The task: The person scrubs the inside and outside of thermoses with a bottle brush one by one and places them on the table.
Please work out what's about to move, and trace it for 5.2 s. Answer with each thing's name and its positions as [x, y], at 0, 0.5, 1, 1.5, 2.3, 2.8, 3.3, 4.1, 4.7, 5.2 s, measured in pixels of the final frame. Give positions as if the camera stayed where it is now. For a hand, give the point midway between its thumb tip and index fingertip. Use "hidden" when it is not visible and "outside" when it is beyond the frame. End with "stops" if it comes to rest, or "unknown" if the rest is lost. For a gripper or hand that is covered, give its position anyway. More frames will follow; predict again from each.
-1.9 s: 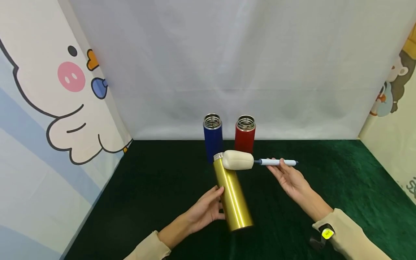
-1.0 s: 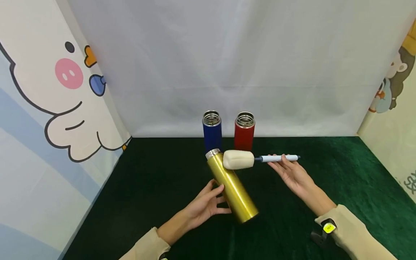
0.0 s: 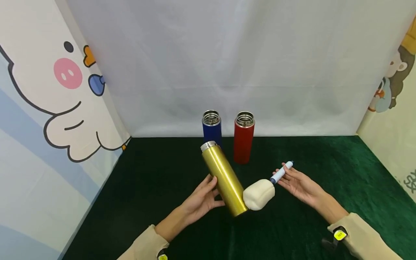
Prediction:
gold thermos: [224, 179] [230, 186] [221, 181] [231, 188] [227, 183] [227, 185] [225, 182] [220, 179] [229, 190] [220, 182]
sponge bottle brush with light blue handle: [272, 181] [259, 154] [263, 182] [259, 164] [264, 178] [256, 164] [262, 175] [266, 179] [252, 153] [261, 179]
left hand: [215, 170] [220, 178] [215, 173] [221, 177] [219, 176] [219, 176] [217, 176] [213, 171] [217, 177] [214, 174]
right hand: [277, 163] [271, 152] [270, 161] [270, 157] [271, 160] [267, 155] [269, 158] [271, 161] [263, 150] [264, 159]

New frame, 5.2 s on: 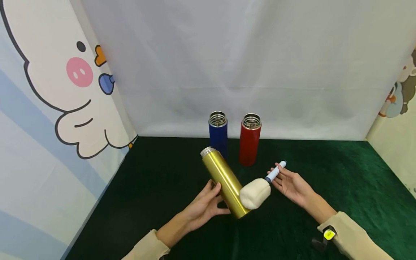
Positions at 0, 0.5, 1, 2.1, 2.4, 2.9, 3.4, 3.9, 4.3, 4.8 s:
gold thermos: [225, 183] [232, 190] [227, 182] [230, 183] [225, 181] [236, 191] [224, 183] [239, 194] [232, 186] [235, 192]
sponge bottle brush with light blue handle: [266, 181] [256, 156] [266, 175] [267, 177] [273, 185] [260, 160] [272, 188] [261, 162] [275, 183] [266, 170]
left hand: [219, 175] [222, 178] [218, 174] [221, 175] [219, 172] [225, 181] [218, 175] [230, 184] [223, 177] [228, 181]
right hand: [270, 162] [269, 151] [276, 160] [274, 163] [275, 163] [271, 157] [277, 167] [274, 159] [281, 165] [276, 158]

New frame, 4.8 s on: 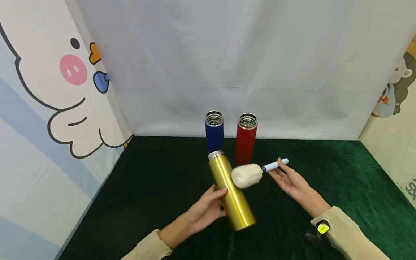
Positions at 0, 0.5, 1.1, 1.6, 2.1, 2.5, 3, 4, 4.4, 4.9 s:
gold thermos: [231, 191] [227, 188] [228, 186] [228, 190] [227, 183] [231, 192] [228, 190] [232, 194] [225, 183] [213, 176]
sponge bottle brush with light blue handle: [262, 170] [259, 179] [269, 178] [256, 166] [274, 184] [258, 159] [264, 177] [256, 164] [274, 180] [279, 177]
left hand: [224, 180] [220, 179] [219, 178] [221, 180] [218, 176] [221, 181] [219, 177] [224, 182] [215, 173] [206, 168]
right hand: [272, 158] [266, 161] [270, 163] [268, 159] [273, 165] [269, 154] [271, 162] [267, 159] [279, 164] [287, 158]

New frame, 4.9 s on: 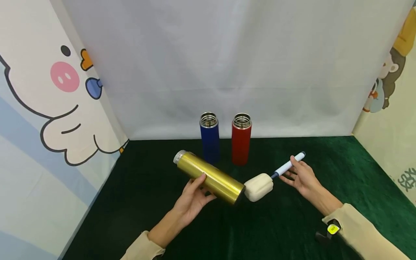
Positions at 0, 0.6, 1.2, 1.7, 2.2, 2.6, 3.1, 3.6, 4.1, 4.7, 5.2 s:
gold thermos: [209, 177] [211, 179] [212, 179] [194, 175] [166, 145] [165, 140] stops
blue thermos: [210, 138] [210, 138] [210, 138] [210, 138] [210, 138] [210, 138] [210, 138] [210, 138] [210, 138] [214, 164] [226, 182]
sponge bottle brush with light blue handle: [275, 175] [268, 179] [263, 184] [282, 180] [285, 173] [285, 174] [287, 175] [291, 177] [294, 179] [292, 174] [282, 141]
left hand: [202, 169] [204, 171] [205, 171] [188, 168] [166, 144] [166, 139] [163, 144] [194, 154] [206, 138] [212, 161] [223, 179]
right hand: [282, 156] [274, 147] [269, 152] [289, 158] [296, 162] [296, 166] [297, 167] [302, 167] [305, 168] [304, 162] [298, 129]

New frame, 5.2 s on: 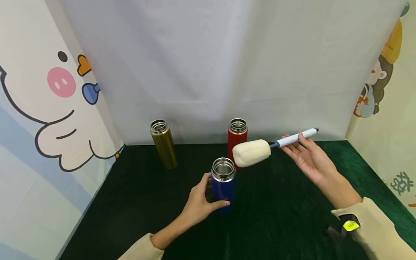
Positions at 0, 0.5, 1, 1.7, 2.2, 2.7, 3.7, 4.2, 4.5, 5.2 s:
sponge bottle brush with light blue handle: [276, 144] [255, 126] [236, 133] [229, 150] [228, 168] [244, 164] [256, 167] [247, 174] [249, 173] [274, 163]
right hand: [291, 133] [266, 96] [232, 114] [225, 137] [224, 154] [263, 138] [283, 142] [254, 163] [264, 156] [294, 141]

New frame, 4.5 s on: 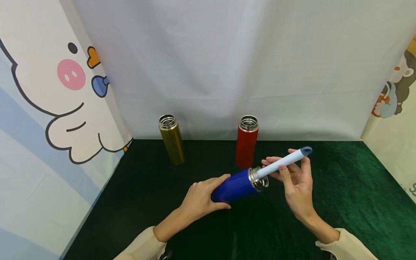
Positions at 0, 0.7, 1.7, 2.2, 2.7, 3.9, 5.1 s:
blue thermos: [238, 185] [236, 185] [234, 182] [233, 185] [235, 187] [225, 184] [231, 184]
sponge bottle brush with light blue handle: [260, 173] [286, 164] [267, 164] [283, 161] [255, 176] [268, 160] [270, 160]
left hand: [226, 186] [226, 186] [224, 183] [223, 186] [224, 188] [218, 186] [221, 186]
right hand: [276, 156] [310, 142] [287, 144] [307, 139] [272, 159] [290, 138] [291, 136]

